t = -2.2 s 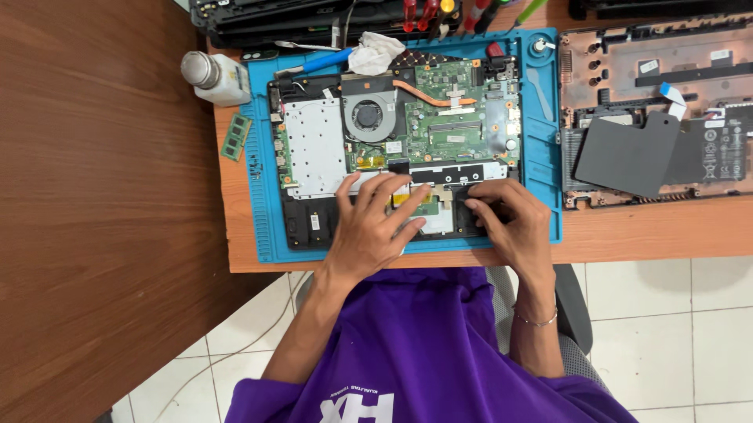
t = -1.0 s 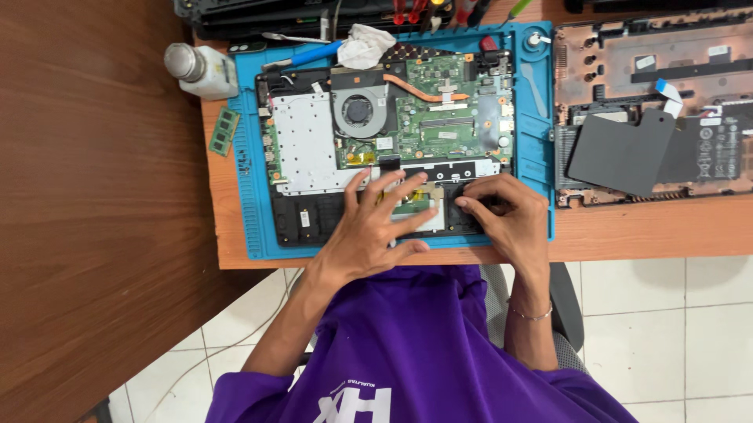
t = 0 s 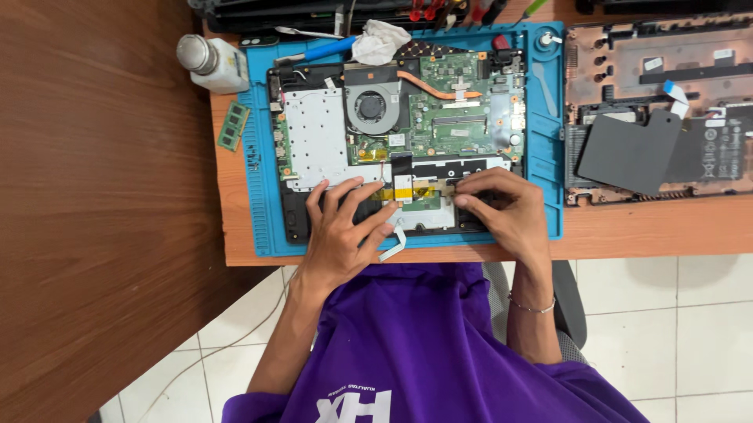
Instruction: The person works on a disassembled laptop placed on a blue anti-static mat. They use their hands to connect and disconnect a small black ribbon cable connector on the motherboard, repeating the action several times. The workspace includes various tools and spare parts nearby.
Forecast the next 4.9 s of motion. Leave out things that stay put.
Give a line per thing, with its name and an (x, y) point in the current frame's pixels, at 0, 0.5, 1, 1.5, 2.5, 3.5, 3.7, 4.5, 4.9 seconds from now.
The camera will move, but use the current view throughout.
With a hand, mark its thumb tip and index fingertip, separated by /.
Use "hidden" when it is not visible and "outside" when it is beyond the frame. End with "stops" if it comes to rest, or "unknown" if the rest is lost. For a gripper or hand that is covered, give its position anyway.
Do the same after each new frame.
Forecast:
wide ribbon cable with black end and yellow tape: (402, 180) (402, 180) (409, 179) (418, 188) (408, 182) (412, 177) (412, 179) (411, 180) (411, 186)
left hand: (392, 228)/(397, 208) (406, 208)/(402, 207) (448, 219)/(441, 189) (440, 190)/(435, 184) (425, 186)/(425, 177) (420, 190)/(422, 177) (419, 190)/(421, 177) (420, 191)/(421, 180) (419, 195)/(414, 189)
right hand: (458, 198)/(460, 188) (474, 174)/(455, 188) (458, 181)/(423, 162) (474, 176)/(431, 143) (436, 194)/(434, 169) (431, 194)/(429, 172) (430, 193)/(428, 180) (427, 196)/(427, 188) (425, 200)/(430, 195)

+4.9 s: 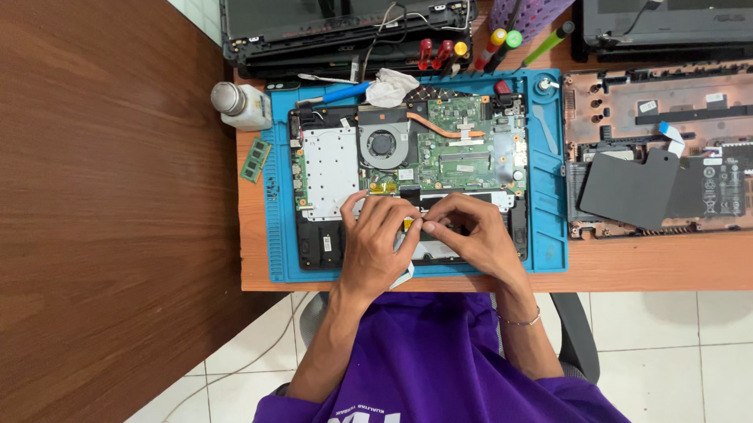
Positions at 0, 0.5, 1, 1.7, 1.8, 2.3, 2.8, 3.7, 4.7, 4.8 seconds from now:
left hand: (420, 222)/(415, 216) (418, 228)/(418, 222) (418, 231)/(418, 226) (418, 235)/(418, 230) (417, 236)/(418, 230) (415, 233)/(416, 228) (405, 229)/(401, 225) (397, 194)/(395, 187) (401, 189)/(396, 175) (402, 190)/(396, 174)
right hand: (426, 227)/(431, 223) (425, 233)/(430, 227) (428, 236)/(433, 230) (431, 238)/(435, 232) (431, 238)/(437, 231) (431, 230)/(437, 222) (423, 227)/(429, 215) (419, 191)/(423, 179) (426, 196)/(423, 186) (423, 199)/(420, 185)

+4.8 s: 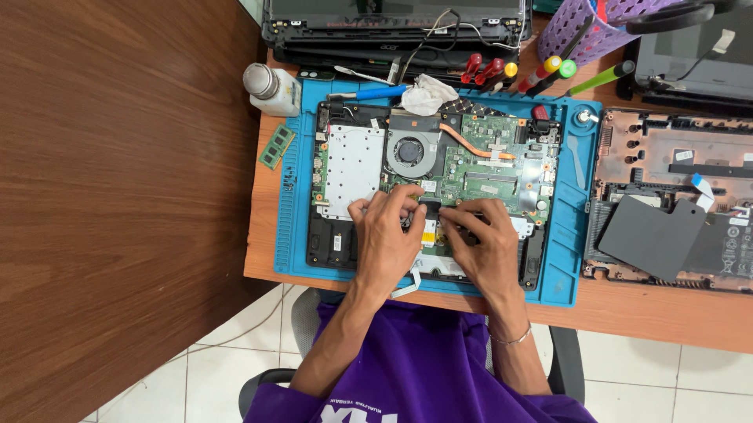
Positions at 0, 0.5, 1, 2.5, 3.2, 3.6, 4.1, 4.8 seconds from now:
left hand: (424, 209)/(421, 193) (425, 209)/(422, 190) (421, 207)/(420, 189) (425, 206)/(424, 192) (426, 205)/(424, 191) (427, 204)/(424, 190) (427, 202)/(422, 190) (408, 213)/(413, 199)

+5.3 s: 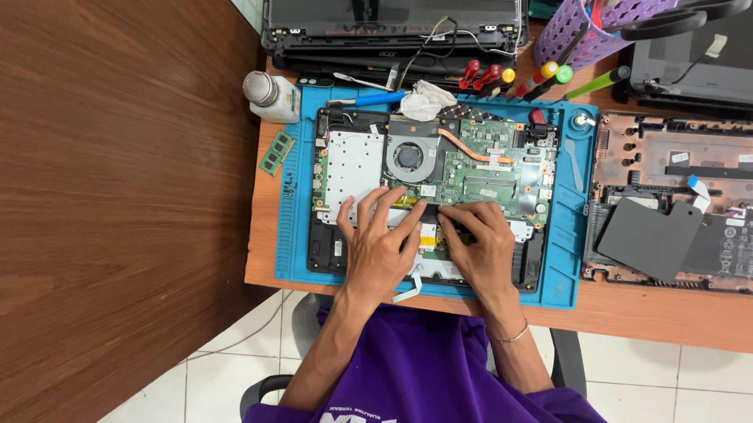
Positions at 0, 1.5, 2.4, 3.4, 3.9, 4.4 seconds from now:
left hand: (419, 229)/(422, 204) (417, 239)/(421, 216) (416, 238)/(414, 210) (415, 240)/(419, 212) (389, 257)/(402, 241) (378, 271)/(391, 258)
right hand: (443, 219)/(444, 207) (441, 229)/(436, 214) (440, 228)/(437, 210) (440, 238)/(434, 208) (419, 278)/(416, 261) (417, 285)/(413, 272)

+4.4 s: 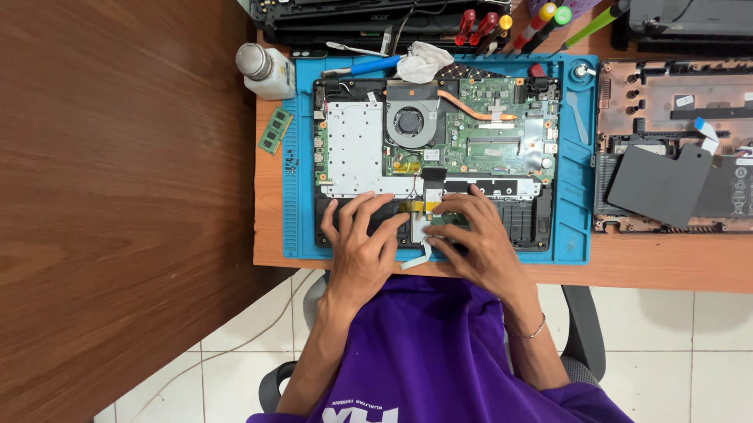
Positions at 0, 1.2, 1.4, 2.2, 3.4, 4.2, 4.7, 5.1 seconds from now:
thin white ribbon cable with blue tips: (426, 254) (393, 242) (392, 241) (405, 236) (414, 229) (416, 219) (432, 215) (436, 217)
left hand: (392, 233)/(404, 218) (343, 236)/(344, 224) (366, 248)/(364, 234) (399, 244)/(399, 237) (402, 240)/(406, 233) (409, 235)/(413, 224) (423, 230)/(429, 218) (424, 228)/(431, 219)
right hand: (431, 244)/(427, 231) (412, 239)/(409, 233) (411, 237)/(407, 231) (419, 237)/(416, 230) (465, 230)/(464, 209) (461, 227)/(454, 208) (464, 222)/(460, 202) (465, 224)/(461, 209)

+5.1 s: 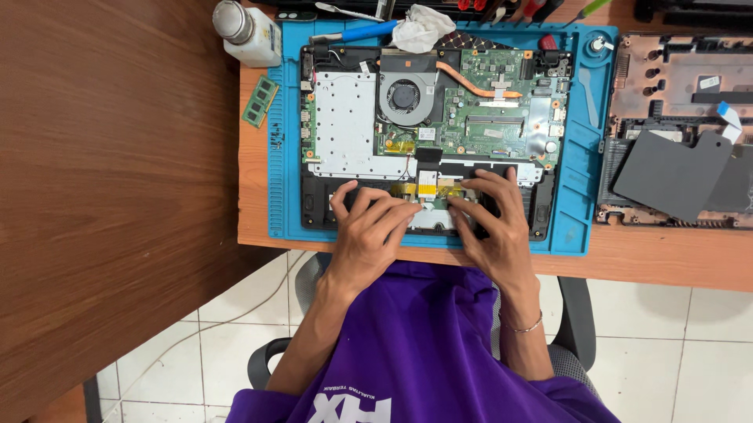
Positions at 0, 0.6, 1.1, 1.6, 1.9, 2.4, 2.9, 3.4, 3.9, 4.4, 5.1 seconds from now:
thin white ribbon cable with blue tips: (424, 206) (425, 207) (408, 213) (397, 209) (395, 205) (396, 205) (402, 201) (406, 201) (404, 200) (398, 195) (392, 192)
left hand: (410, 217)/(418, 207) (415, 216)/(416, 204) (392, 222)/(391, 210) (319, 215)/(317, 208) (304, 214)/(304, 206) (352, 220)/(343, 205) (380, 212)/(379, 201) (379, 210)/(380, 202) (380, 207)/(380, 204) (375, 205)/(376, 202) (368, 204)/(368, 201)
right hand: (455, 213)/(450, 198) (445, 218)/(448, 199) (427, 219)/(423, 209) (419, 223)/(418, 218) (415, 224)/(415, 221) (413, 228)/(412, 223) (415, 224)/(420, 219) (424, 220)/(424, 215) (422, 224)/(424, 217) (449, 213)/(451, 197) (479, 199)/(477, 185)

